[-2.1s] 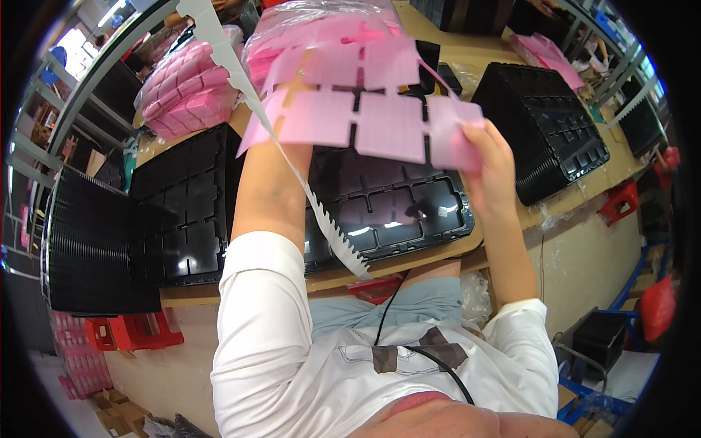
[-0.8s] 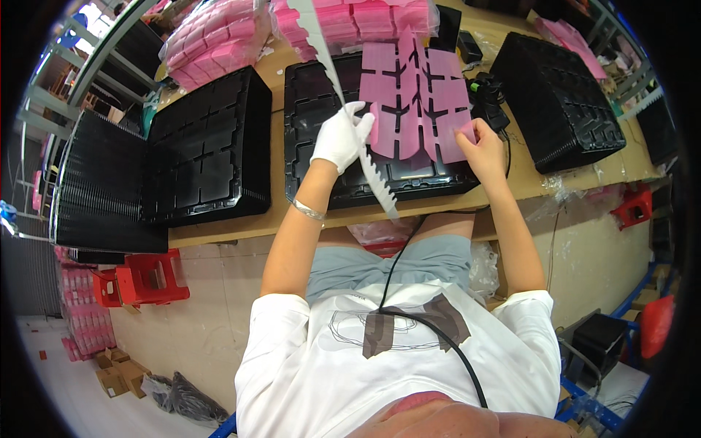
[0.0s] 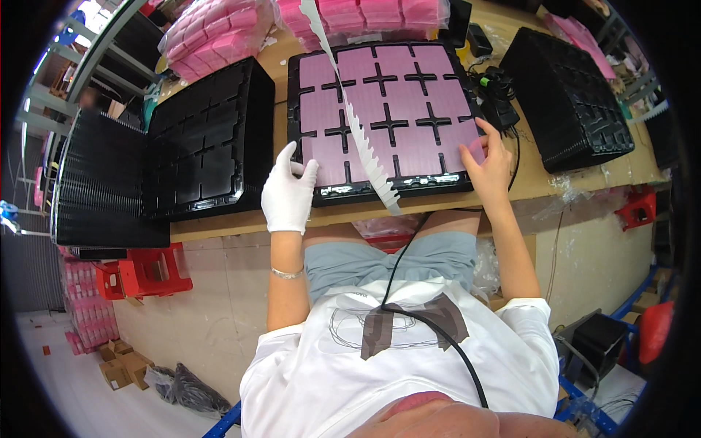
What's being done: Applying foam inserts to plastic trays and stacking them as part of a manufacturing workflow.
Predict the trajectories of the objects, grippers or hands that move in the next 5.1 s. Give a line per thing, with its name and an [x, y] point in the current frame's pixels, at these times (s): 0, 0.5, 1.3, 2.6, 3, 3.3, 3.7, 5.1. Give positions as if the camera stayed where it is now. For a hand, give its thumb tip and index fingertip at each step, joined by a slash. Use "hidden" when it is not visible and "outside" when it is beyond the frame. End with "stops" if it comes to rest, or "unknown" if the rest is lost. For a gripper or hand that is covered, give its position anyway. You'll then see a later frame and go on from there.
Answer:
pink foam insert sheet: [387, 112] [387, 113] [387, 113] [387, 113] [374, 104] [109, 150] [198, 102] hidden
black plastic tray: [386, 118] [386, 118] [386, 118] [386, 118] [365, 117] [111, 152] [182, 133] [196, 145]
long white strip of adhesive tabs: [348, 107] [348, 107] [348, 107] [348, 107] [348, 107] [348, 107] [348, 107] [238, 175]
left hand: [313, 166]/[293, 149] [306, 141]/[267, 116] [335, 78]/[317, 69] [292, 170]/[278, 163] [295, 154]/[287, 148] [84, 266]/[62, 264] [193, 186]/[195, 153] [259, 180]/[264, 177]
right hand: [464, 150]/[477, 123] [488, 115]/[506, 97] [447, 65]/[447, 54] [486, 150]/[497, 128] [493, 149]/[502, 129] [538, 180]/[539, 161] [535, 185]/[523, 170] [327, 193]/[329, 188]

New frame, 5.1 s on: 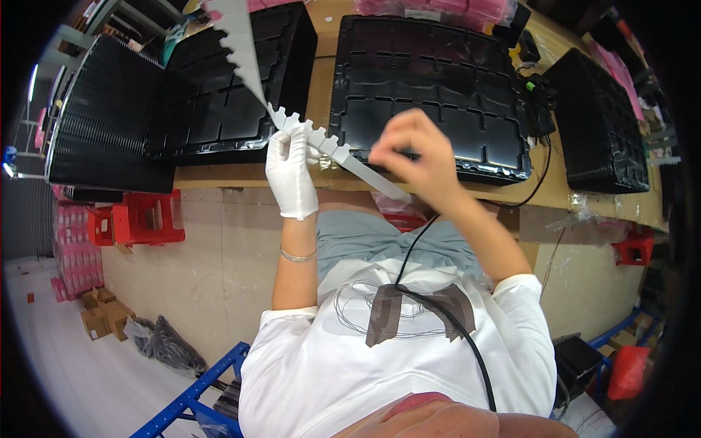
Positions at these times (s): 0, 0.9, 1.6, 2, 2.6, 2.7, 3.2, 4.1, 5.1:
long white strip of adhesive tabs: [279, 118] [326, 111] [290, 95] [288, 78] [449, 84] [500, 111] [510, 111] [461, 74] [347, 57]
left hand: [298, 129]/[303, 128] [334, 128]/[336, 128] [307, 108]/[313, 108] [316, 98]/[324, 101] [430, 106]/[440, 123] [485, 136]/[477, 152] [500, 135]/[495, 138] [499, 106]/[491, 109] [403, 107]/[404, 112]
right hand: [378, 157]/[381, 151] [361, 130]/[366, 125] [355, 123]/[355, 118] [369, 17]/[367, 19] [476, 177]/[475, 161] [516, 179]/[517, 165] [517, 169]/[514, 160] [520, 128]/[514, 134] [487, 51]/[493, 50]

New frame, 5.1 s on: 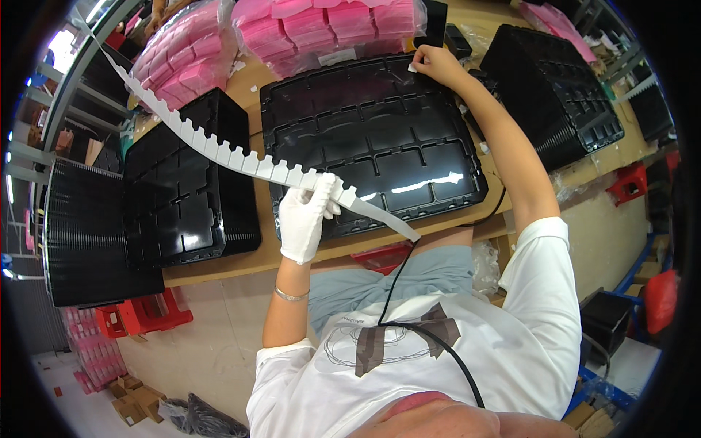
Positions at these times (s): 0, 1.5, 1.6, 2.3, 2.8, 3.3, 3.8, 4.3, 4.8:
long white strip of adhesive tabs: [252, 164] [219, 201] [224, 193] [252, 173] [251, 171] [252, 208] [258, 163] [299, 149] [299, 149]
small white adhesive tab: hidden [287, 159] [280, 106] [290, 92] hidden hidden hidden hidden hidden
left hand: [329, 181]/[334, 182] [268, 183]/[270, 184] [276, 187]/[273, 183] [286, 191]/[286, 186] [289, 190]/[289, 186] [308, 256]/[306, 248] [366, 278]/[359, 275] [310, 300]/[300, 288] [205, 86]/[256, 76]
right hand: [412, 68]/[417, 64] [296, 159]/[294, 154] [283, 103]/[285, 99] [285, 90]/[291, 85] [283, 98]/[289, 91] [502, 165]/[506, 165] [512, 259]/[515, 260] outside outside

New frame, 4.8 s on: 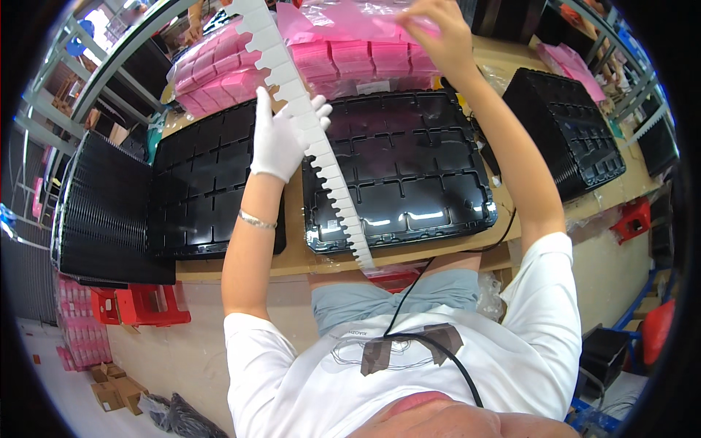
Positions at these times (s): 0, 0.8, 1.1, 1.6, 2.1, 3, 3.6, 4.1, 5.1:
pink foam insert sheet: [356, 20] [401, 114] [410, 166] [400, 168] [401, 172] [401, 172] [401, 172] [401, 172] [401, 164]
left hand: [269, 93]/[312, 94] [335, 147]/[322, 134] [346, 209]/[323, 186] [334, 211]/[314, 192] [334, 209]/[305, 187] [359, 128]/[339, 111] [363, 174]/[349, 150] [345, 247]/[341, 234] [316, 218]/[309, 202]
right hand: [405, 23]/[404, 17] [475, 148]/[472, 143] [481, 207]/[482, 201] [473, 200]/[474, 193] [467, 175]/[472, 159] [438, 121]/[437, 104] [461, 170]/[453, 153] [483, 226]/[478, 212] [495, 196]/[499, 176]

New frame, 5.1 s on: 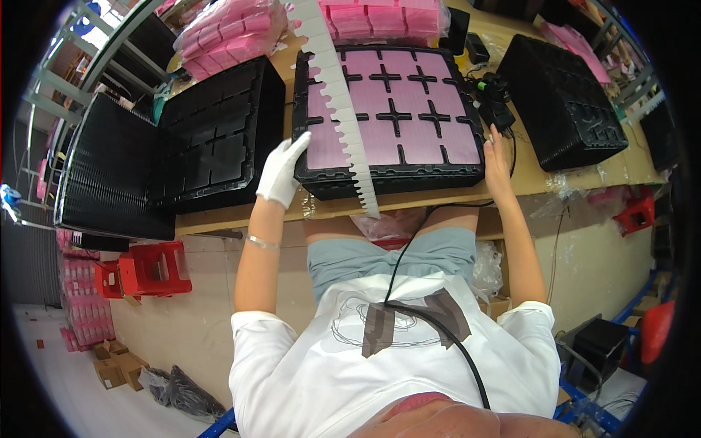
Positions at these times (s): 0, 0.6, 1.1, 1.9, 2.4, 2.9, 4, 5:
pink foam insert sheet: [392, 107] [151, 84] hidden hidden hidden hidden hidden hidden
black plastic tray: [392, 113] [150, 101] [205, 134] [212, 135] stops
long white strip of adhesive tabs: [342, 109] [342, 109] [342, 109] [303, 145] [287, 151] [279, 158] [284, 154] [291, 121]
left hand: [309, 155]/[303, 140] [150, 191]/[125, 181] [258, 142]/[247, 137] [265, 150]/[310, 131] [292, 166]/[301, 159] [307, 175]/[307, 173] [311, 172]/[313, 170] [312, 152]/[309, 145]
right hand: [488, 146]/[493, 129] [537, 184]/[540, 162] [505, 179]/[505, 154] [352, 207]/[350, 206] [348, 202]/[350, 198] [337, 196]/[339, 190] [333, 168]/[336, 163] [327, 71]/[329, 67]

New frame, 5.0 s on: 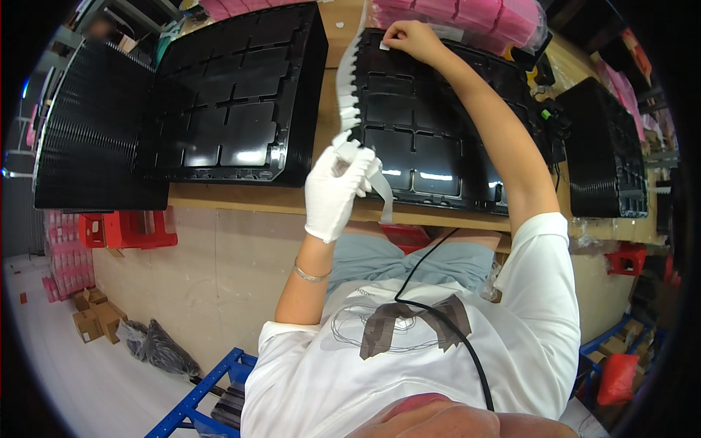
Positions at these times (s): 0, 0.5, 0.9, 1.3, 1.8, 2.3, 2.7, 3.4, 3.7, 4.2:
long white strip of adhesive tabs: [348, 109] [349, 106] [346, 106] [356, 106] [345, 104] [363, 84] [370, 89] [438, 109] [433, 121] [429, 104]
small white adhesive tab: hidden hidden hidden [399, 153] [495, 90] [503, 73] [504, 72] hidden hidden hidden
small white adhesive tab: hidden hidden hidden hidden hidden hidden hidden [467, 185] [516, 198] [518, 182]
left hand: [366, 155]/[359, 141] [367, 153]/[365, 149] [371, 155]/[366, 148] [388, 146]/[377, 134] [387, 141]/[384, 129] [396, 143]/[397, 142] [396, 146]/[393, 136] [461, 174]/[457, 165] [463, 173]/[460, 167] [458, 172]/[458, 171]
right hand: [385, 44]/[387, 38] [382, 43]/[388, 39] [392, 45]/[395, 47] [411, 146]/[407, 146] [501, 99]/[501, 96] [503, 71]/[508, 70] [503, 71]/[508, 71] [471, 189]/[470, 184] [521, 203]/[522, 198] [520, 180]/[524, 177]

